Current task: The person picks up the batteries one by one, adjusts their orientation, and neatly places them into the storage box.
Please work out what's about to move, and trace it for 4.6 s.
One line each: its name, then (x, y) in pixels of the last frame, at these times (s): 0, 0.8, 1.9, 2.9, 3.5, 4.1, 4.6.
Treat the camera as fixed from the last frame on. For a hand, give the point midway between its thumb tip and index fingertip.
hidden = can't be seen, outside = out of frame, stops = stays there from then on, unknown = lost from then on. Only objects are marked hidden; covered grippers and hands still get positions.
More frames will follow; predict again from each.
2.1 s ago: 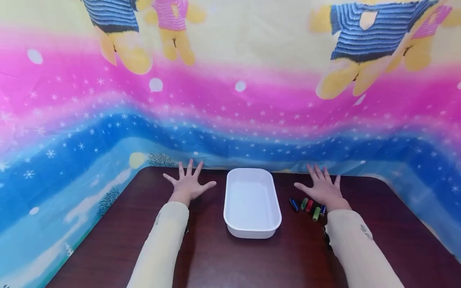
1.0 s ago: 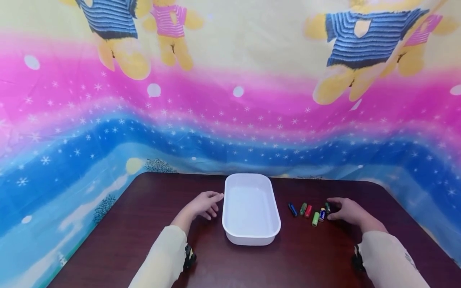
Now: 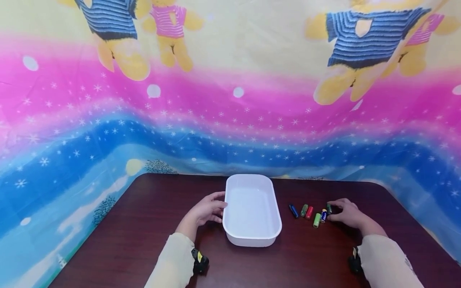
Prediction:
dark green battery: (329, 209) (332, 199) (309, 185) (287, 176) (270, 172) (257, 174) (246, 177)
right hand: (331, 211) (335, 201) (312, 185) (290, 177) (274, 173) (261, 175) (250, 177)

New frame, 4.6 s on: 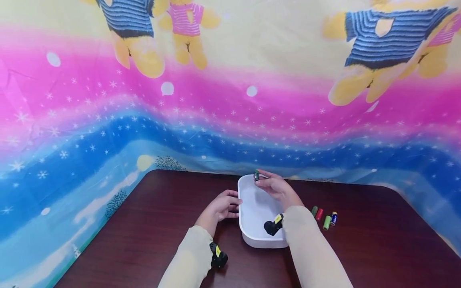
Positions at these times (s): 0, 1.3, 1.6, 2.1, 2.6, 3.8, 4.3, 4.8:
dark green battery: (256, 176) (245, 195) (245, 196) stops
right hand: (260, 177) (248, 197) (247, 199) (246, 200) (247, 200) (298, 183) (327, 204) (338, 217)

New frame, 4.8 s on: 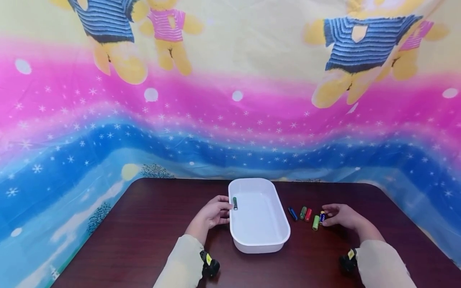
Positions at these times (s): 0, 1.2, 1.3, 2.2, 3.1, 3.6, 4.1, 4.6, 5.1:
blue battery with yellow tip: (322, 217) (324, 214) (325, 211) (306, 185) (284, 182) (275, 180) (263, 180) (256, 183) (250, 186)
right hand: (326, 216) (326, 217) (326, 213) (307, 186) (286, 183) (277, 182) (266, 183) (258, 185) (253, 189)

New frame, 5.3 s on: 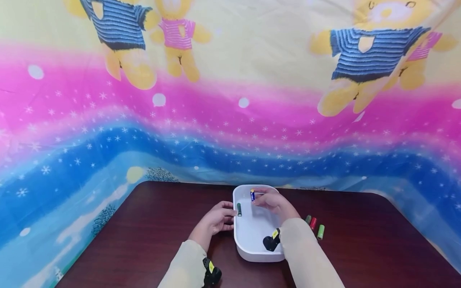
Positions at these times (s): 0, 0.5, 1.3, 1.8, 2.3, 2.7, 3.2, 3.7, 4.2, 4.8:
blue battery with yellow tip: (253, 195) (249, 200) (244, 207) stops
right hand: (255, 198) (252, 202) (246, 211) (244, 212) (245, 212) (245, 213) (252, 202) (287, 179) (318, 208) (323, 229)

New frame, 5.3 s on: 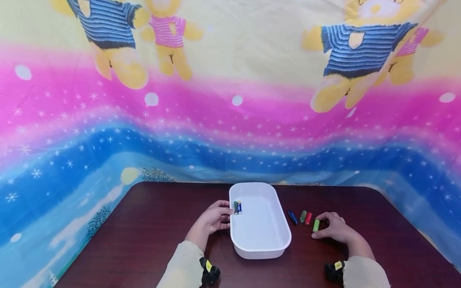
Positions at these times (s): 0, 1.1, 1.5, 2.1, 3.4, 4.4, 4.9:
light green battery: (316, 226) (315, 195) (307, 187) (293, 180) (261, 182) (253, 184) (249, 188)
right hand: (318, 228) (317, 195) (309, 187) (295, 181) (263, 184) (255, 186) (251, 190)

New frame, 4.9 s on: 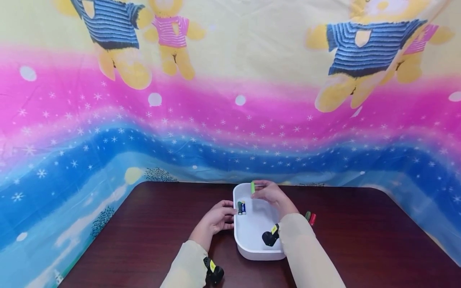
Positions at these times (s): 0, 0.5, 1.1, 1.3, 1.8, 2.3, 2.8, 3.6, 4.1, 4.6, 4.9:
light green battery: (253, 188) (250, 195) (248, 203) (247, 205) stops
right hand: (254, 190) (252, 198) (251, 207) (250, 208) (250, 210) (251, 209) (259, 193) (315, 205) (314, 214) (310, 218) (310, 219)

